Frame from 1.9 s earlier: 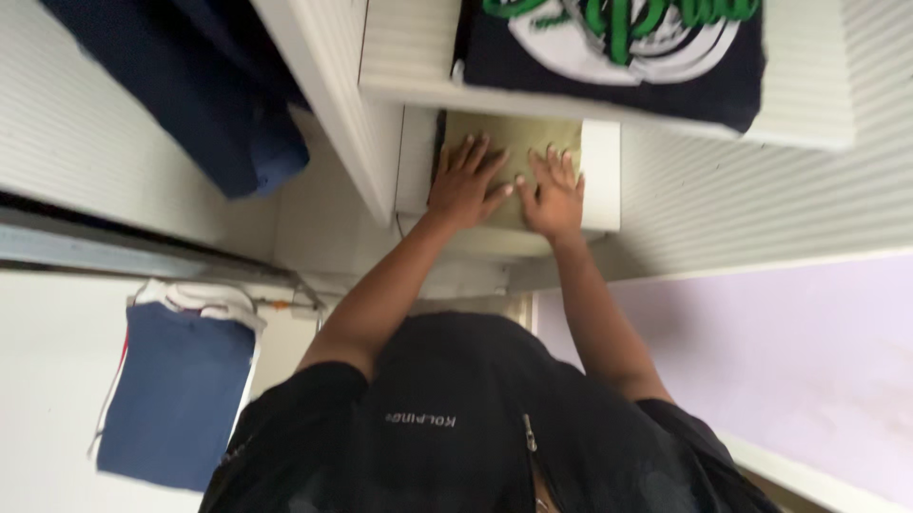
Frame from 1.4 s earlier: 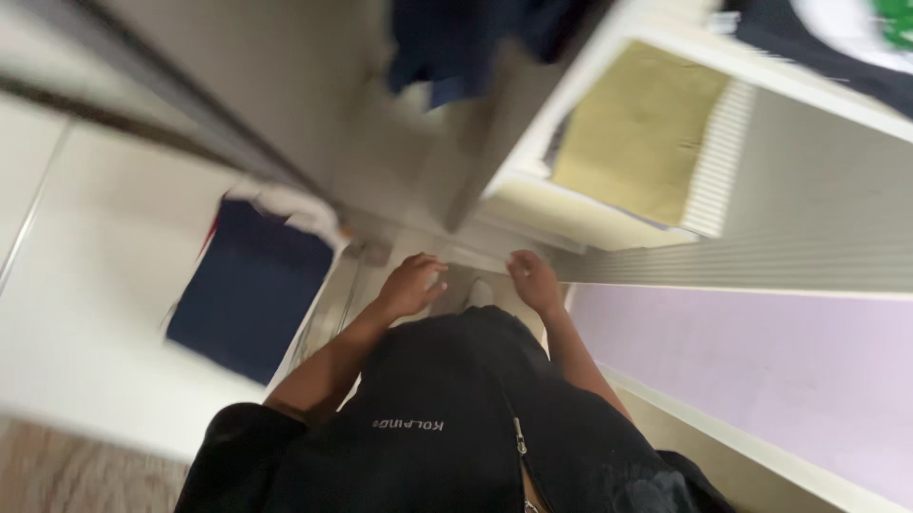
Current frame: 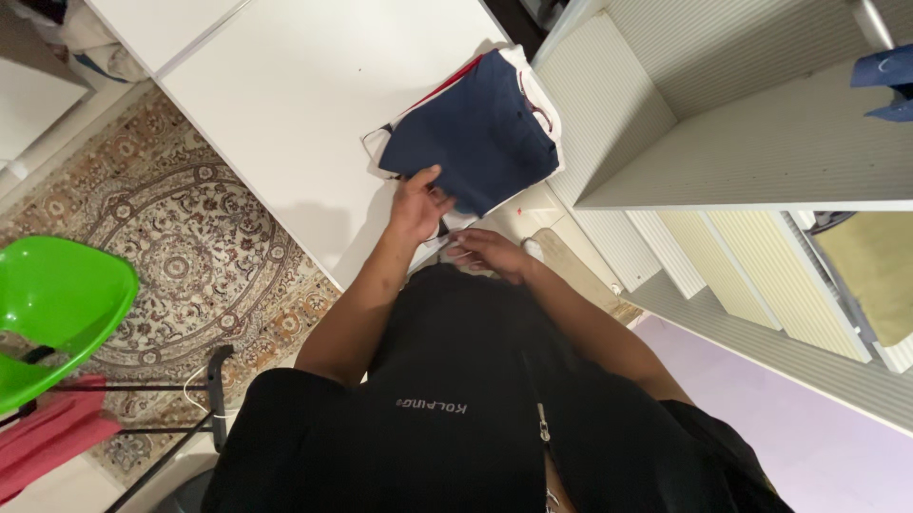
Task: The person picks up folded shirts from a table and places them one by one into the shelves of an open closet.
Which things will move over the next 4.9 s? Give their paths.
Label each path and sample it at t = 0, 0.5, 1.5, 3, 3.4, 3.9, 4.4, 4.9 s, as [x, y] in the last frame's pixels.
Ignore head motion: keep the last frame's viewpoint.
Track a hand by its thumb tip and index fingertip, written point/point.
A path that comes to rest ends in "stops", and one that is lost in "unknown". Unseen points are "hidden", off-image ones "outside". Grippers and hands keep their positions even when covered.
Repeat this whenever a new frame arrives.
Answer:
navy blue T-shirt: [474, 134] [558, 187] [623, 212] outside outside outside outside outside
left hand: [436, 169]/[435, 164] [569, 221]/[573, 205] [649, 173]/[655, 173] outside outside outside outside outside
right hand: [464, 236]/[451, 239] [589, 170]/[562, 164] [717, 228]/[688, 211] outside outside outside outside outside

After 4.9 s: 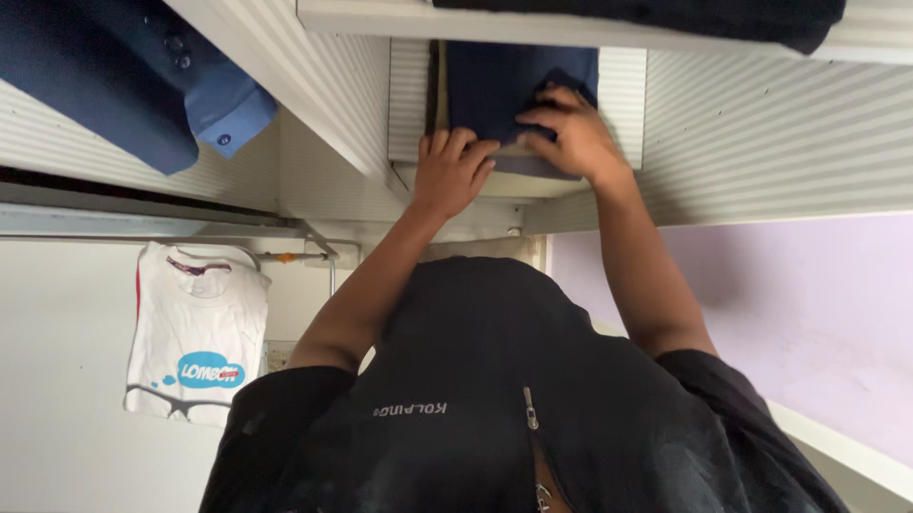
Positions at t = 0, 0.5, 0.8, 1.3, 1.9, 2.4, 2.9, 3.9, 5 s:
navy blue T-shirt: [516, 83] [515, 43] [520, 36] [583, 66] stops
white T-shirt with glasses print: [197, 335] [197, 335] [197, 335] [197, 335] [197, 335] [226, 331] [179, 345] [318, 326] [536, 234]
left hand: [493, 162]/[495, 144] [480, 154]/[486, 144] [461, 211]/[466, 176] [353, 299]/[349, 281] [245, 411]/[221, 403] [201, 429]/[203, 428] [122, 456]/[127, 430] [182, 411]/[233, 359] [376, 328]/[373, 248]
right hand: [525, 140]/[526, 114] [518, 115]/[524, 100] [504, 141]/[514, 104] [512, 140]/[520, 120] [306, 367]/[296, 352] [270, 435]/[272, 420] [218, 408]/[214, 406] [269, 350]/[249, 347] [553, 329]/[565, 300]

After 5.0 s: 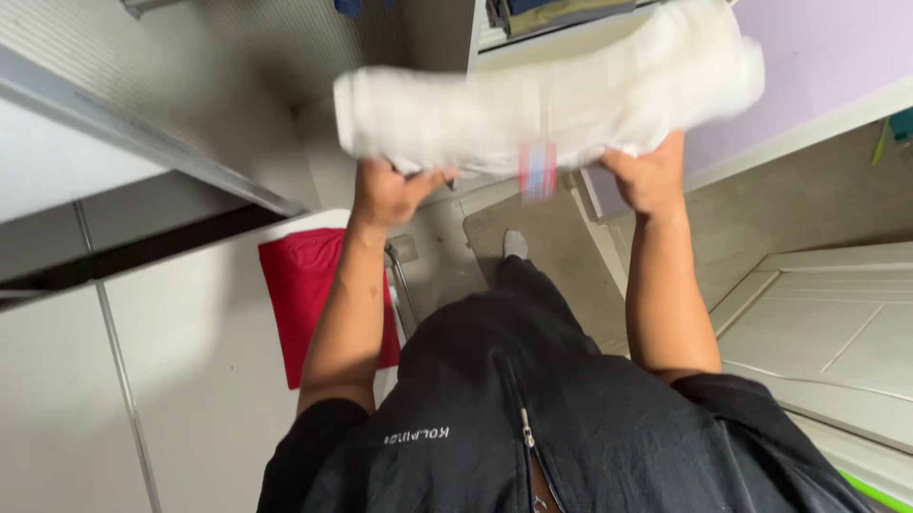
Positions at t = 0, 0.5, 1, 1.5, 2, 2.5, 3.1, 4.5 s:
white T-shirt with glasses print: [549, 107] [539, 172] [606, 35] outside outside outside outside outside
left hand: [443, 178]/[421, 117] [462, 146]/[461, 130] [523, 10]/outside outside outside outside outside outside
right hand: [590, 154]/[593, 127] [612, 128]/[610, 114] outside outside outside outside outside outside

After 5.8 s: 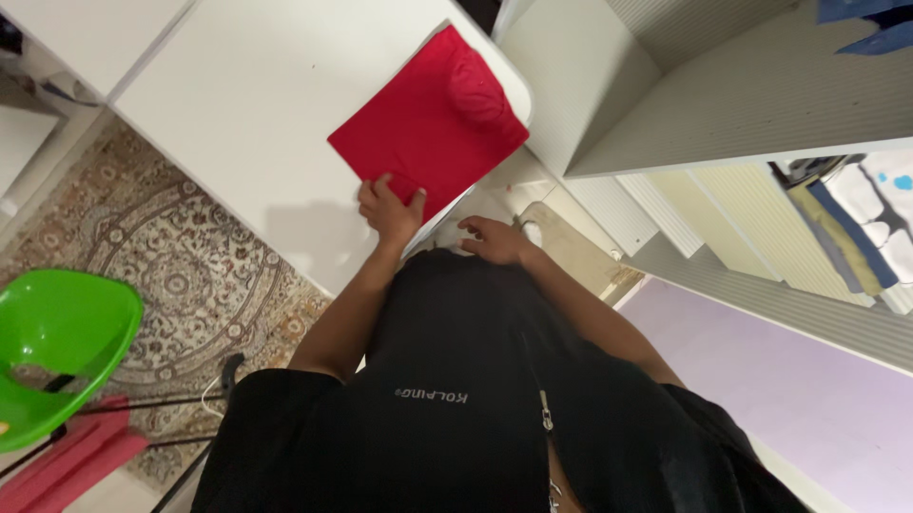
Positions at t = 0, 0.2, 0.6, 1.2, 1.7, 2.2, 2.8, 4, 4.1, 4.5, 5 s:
red T-shirt: [431, 125] [434, 124] [465, 119] [617, 197] [692, 251] outside outside outside stops
left hand: [421, 194]/[387, 179] [397, 174]/[360, 178] [443, 158]/[446, 162] [588, 235]/[591, 235] [709, 171]/[715, 189] outside outside outside outside [879, 206]/outside [706, 230]/[711, 216]
right hand: [462, 243]/[463, 226] [464, 243]/[465, 228] [481, 227]/[483, 222] [656, 199]/[647, 161] [840, 242]/[804, 196] outside outside outside outside outside [707, 244]/[705, 238]

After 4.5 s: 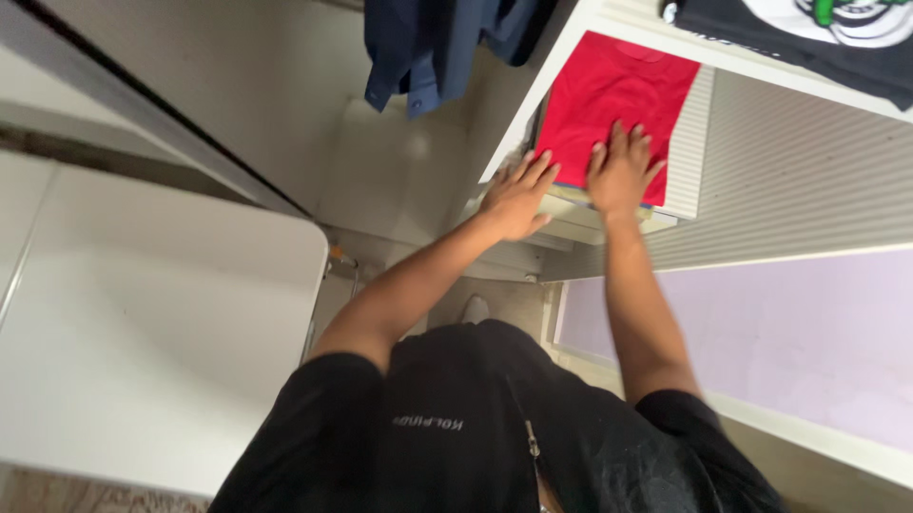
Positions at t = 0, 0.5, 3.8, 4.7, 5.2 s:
black T-shirt with green and white print: [806, 29] hidden outside [736, 83] [696, 114]
left hand: [544, 219]/[552, 170] [453, 301]/[457, 281] outside [619, 236]/[619, 216] [574, 216]/[574, 188]
right hand: [593, 148]/[618, 124] [470, 304]/[471, 296] outside [679, 230]/[704, 230] [646, 218]/[661, 208]

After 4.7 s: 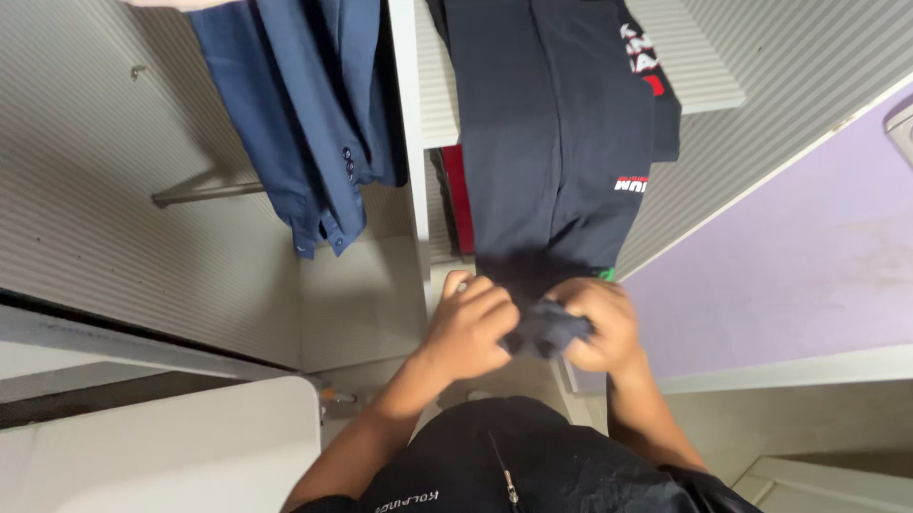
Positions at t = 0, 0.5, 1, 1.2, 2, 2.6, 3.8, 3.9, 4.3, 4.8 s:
black T-shirt with green and white print: [549, 185] [543, 205] [604, 290] [592, 304] [528, 363] [475, 357] outside outside outside outside
left hand: [518, 340]/[508, 327] [489, 324]/[477, 304] [483, 201]/[496, 203] [547, 209]/[561, 177] [491, 394]/[502, 351] [420, 333]/[411, 334] outside outside outside outside
right hand: [549, 328]/[569, 316] [537, 309]/[544, 297] [746, 323]/[759, 281] [711, 361]/[739, 337] [564, 333]/[572, 327] [537, 346]/[532, 336] outside outside outside outside

